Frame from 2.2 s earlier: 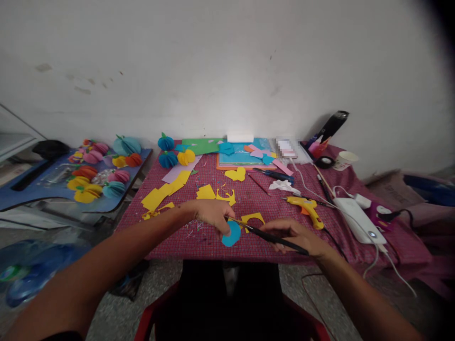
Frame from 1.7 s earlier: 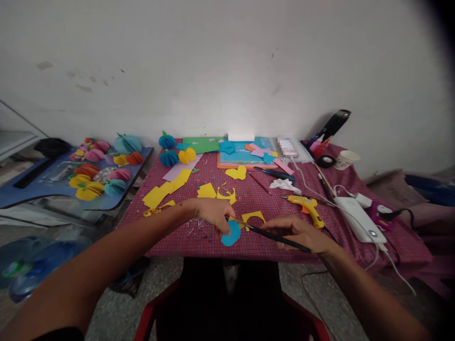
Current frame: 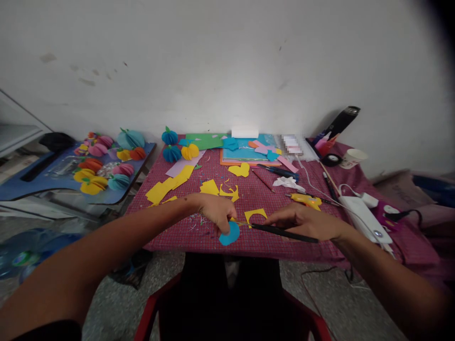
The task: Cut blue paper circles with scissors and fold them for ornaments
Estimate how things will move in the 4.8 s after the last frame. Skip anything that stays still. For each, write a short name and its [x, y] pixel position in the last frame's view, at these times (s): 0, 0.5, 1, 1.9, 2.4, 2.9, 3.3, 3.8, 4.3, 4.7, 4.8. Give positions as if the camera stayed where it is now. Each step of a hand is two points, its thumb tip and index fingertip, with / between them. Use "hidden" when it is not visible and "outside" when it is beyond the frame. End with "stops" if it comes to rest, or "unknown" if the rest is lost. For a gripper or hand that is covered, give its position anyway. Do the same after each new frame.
black-handled scissors: [276, 231] [278, 229] [273, 229] [275, 233] [276, 236] [278, 238] [269, 213] [266, 204] stops
blue paper circle: [230, 234] [229, 231] [233, 221] [233, 229] [232, 233] [232, 235] [234, 212] [230, 192] [233, 182] [223, 179] [222, 180]
yellow paper circle: [233, 221] hidden hidden hidden hidden hidden hidden hidden [236, 179] hidden hidden
left hand: [224, 235]/[225, 235] [223, 232]/[223, 232] [231, 224]/[230, 224] [229, 232]/[227, 229] [228, 235]/[228, 233] [227, 236]/[227, 235] [234, 216]/[233, 215] [231, 193]/[231, 193] [235, 183]/[235, 185] [225, 180]/[226, 182] [224, 180]/[225, 182]
right hand: [280, 237]/[261, 228] [283, 235]/[265, 226] [276, 232]/[262, 222] [278, 238]/[263, 229] [277, 238]/[263, 232] [279, 241]/[264, 234] [275, 222]/[268, 215] [272, 214]/[274, 208] [271, 208]/[272, 205] [268, 214]/[267, 205] [268, 211]/[265, 204]

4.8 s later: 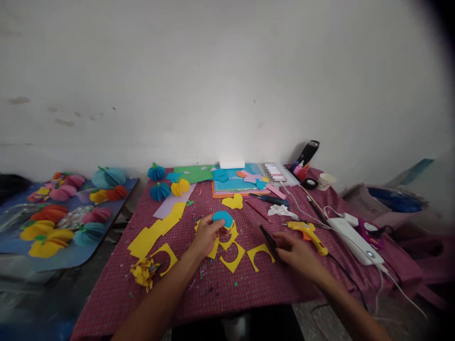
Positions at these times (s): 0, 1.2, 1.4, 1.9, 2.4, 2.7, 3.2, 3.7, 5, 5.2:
black-handled scissors: [267, 237] [235, 217] [234, 218] [236, 220] stops
blue paper circle: [223, 220] [213, 212] [213, 213] [213, 217] stops
left hand: [225, 220]/[225, 221] [213, 208]/[214, 212] [213, 209]/[213, 214] [214, 214]/[214, 218] [213, 216]/[211, 220] stops
right hand: [273, 249]/[268, 239] [237, 221]/[231, 217] [236, 223]/[231, 219] [237, 225]/[230, 220] stops

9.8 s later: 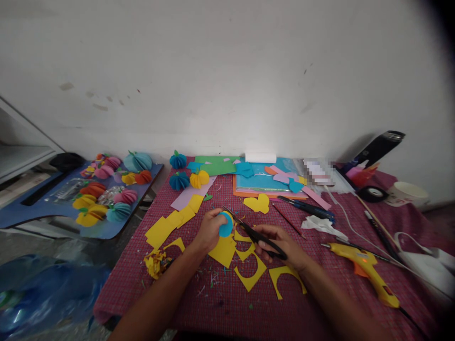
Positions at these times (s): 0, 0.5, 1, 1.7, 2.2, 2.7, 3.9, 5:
black-handled scissors: [255, 235] [255, 235] [255, 235] [260, 231] [280, 241] [291, 250] stops
blue paper circle: [226, 225] [226, 225] [226, 225] [228, 222] [231, 216] [236, 223] [214, 207] [219, 208]
yellow paper circle: [228, 222] [228, 221] [228, 221] [228, 217] [232, 206] [239, 212] [261, 203] [261, 203]
yellow paper square: [225, 251] [225, 251] [225, 251] [225, 251] [225, 251] [225, 251] [225, 251] [242, 221]
left hand: [228, 220]/[228, 220] [228, 221]/[228, 220] [228, 220]/[227, 219] [231, 218]/[228, 221] [232, 214]/[232, 214] [239, 221]/[240, 219] [216, 203]/[216, 203] [222, 206]/[221, 205]
right hand: [258, 244]/[251, 236] [258, 244]/[251, 236] [257, 244]/[250, 237] [266, 240]/[255, 226] [293, 256]/[285, 242] [268, 229]/[263, 220] [222, 262]/[225, 262] [247, 218]/[252, 228]

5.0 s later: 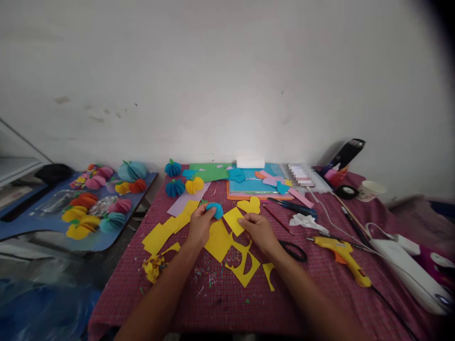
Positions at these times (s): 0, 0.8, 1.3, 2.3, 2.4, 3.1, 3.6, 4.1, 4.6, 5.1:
blue paper circle: [215, 210] [235, 225] [236, 223] [236, 218] [236, 218] [236, 217] [236, 218] [234, 219] stops
left hand: [217, 209]/[216, 208] [233, 222]/[231, 221] [235, 221]/[230, 208] [233, 219]/[228, 221] [233, 219]/[228, 221] [228, 213]/[229, 217] [232, 218]/[230, 221] [236, 222]/[235, 222] stops

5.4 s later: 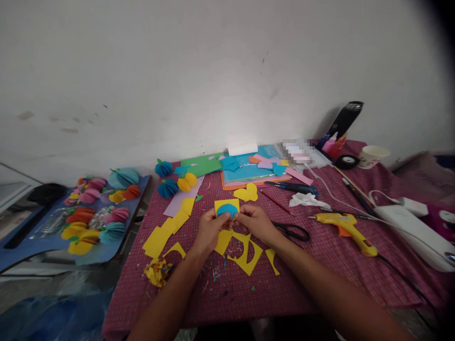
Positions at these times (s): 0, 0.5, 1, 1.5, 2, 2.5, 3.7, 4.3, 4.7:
black-handled scissors: [284, 228] [284, 228] [284, 228] [284, 228] [284, 228] [276, 229] [257, 234] [253, 236] [253, 237]
blue paper circle: [227, 210] [229, 213] [229, 213] [229, 214] [230, 221] [226, 218] stops
yellow paper square: [227, 207] [226, 210] [227, 209] [227, 210] [226, 217] [223, 215] stops
right hand: [234, 215]/[237, 221] [237, 211]/[240, 218] [237, 211]/[242, 218] [238, 211]/[242, 218] [237, 216]/[240, 221] [288, 241]/[285, 232] [261, 254]/[255, 239] [251, 248]/[248, 242] [251, 247]/[246, 240]

